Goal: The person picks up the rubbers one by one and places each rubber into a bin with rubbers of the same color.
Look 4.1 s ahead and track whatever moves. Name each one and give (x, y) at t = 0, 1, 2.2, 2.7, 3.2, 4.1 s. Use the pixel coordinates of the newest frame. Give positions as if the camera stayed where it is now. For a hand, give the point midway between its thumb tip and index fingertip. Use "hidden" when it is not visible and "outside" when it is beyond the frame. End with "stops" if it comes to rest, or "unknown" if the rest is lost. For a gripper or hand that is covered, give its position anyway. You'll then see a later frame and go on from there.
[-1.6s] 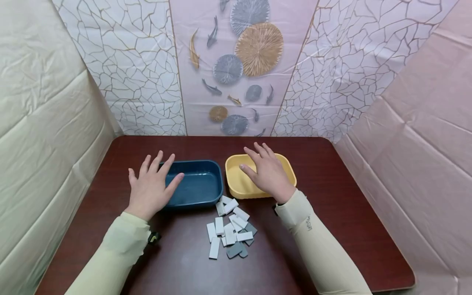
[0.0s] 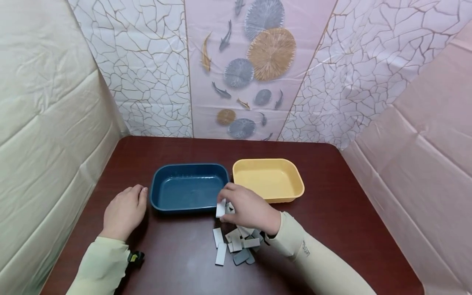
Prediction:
white rectangular eraser: (221, 209) (180, 176) (166, 184) (166, 188) stops
right hand: (224, 210) (186, 179) (171, 185) (173, 187) (170, 184) (212, 219)

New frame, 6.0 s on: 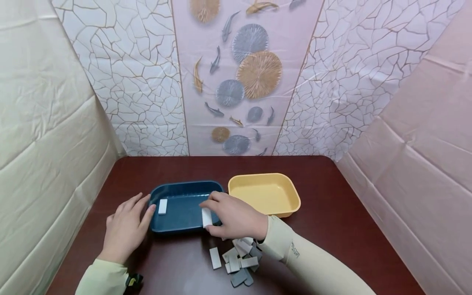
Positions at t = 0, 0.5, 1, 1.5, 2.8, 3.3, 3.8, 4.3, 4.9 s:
white rectangular eraser: (206, 216) (189, 195) (178, 193) (171, 199) (168, 202) (168, 205) stops
right hand: (208, 216) (192, 196) (181, 193) (175, 199) (173, 202) (174, 206) (174, 206) (188, 185) (213, 259)

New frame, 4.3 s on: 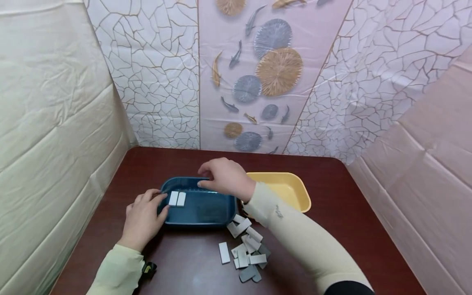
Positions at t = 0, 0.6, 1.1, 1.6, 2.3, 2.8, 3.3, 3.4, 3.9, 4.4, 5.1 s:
white rectangular eraser: (224, 252) (224, 253) (224, 255) (218, 239) (188, 185) (187, 195) (189, 196) (188, 196) (189, 200) stops
right hand: (203, 180) (225, 255) (226, 257) (221, 239) (191, 187) (192, 195) (193, 196) (194, 197) (194, 202) (195, 202) (224, 209)

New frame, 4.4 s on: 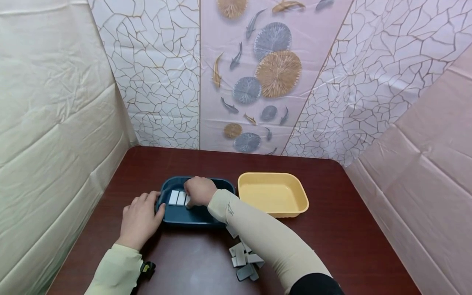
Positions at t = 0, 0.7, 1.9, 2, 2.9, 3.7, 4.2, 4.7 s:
white rectangular eraser: (240, 255) (240, 255) (241, 257) (241, 256) (209, 197) (197, 199) stops
right hand: (194, 201) (223, 207) (246, 257) (245, 255) (212, 199) (203, 200) (200, 200) (201, 197)

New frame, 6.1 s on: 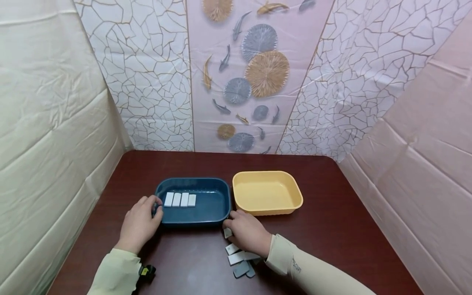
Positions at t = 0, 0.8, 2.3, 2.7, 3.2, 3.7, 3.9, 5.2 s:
white rectangular eraser: (228, 232) (211, 199) (200, 200) stops
right hand: (231, 232) (213, 199) (202, 199) (202, 200) (202, 199) (215, 190) (224, 196) (237, 224)

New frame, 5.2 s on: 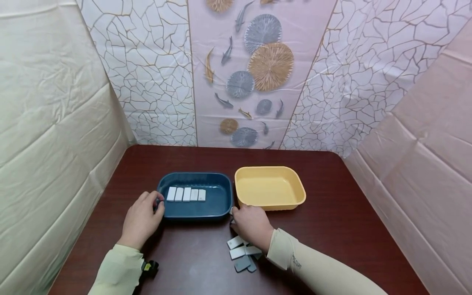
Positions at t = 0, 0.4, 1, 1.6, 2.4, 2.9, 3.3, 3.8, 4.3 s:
white rectangular eraser: hidden (235, 206) (215, 188) (209, 195) stops
right hand: (239, 220) (236, 207) (218, 189) (212, 196) (212, 195) (212, 195) (224, 190) (247, 217) (253, 224)

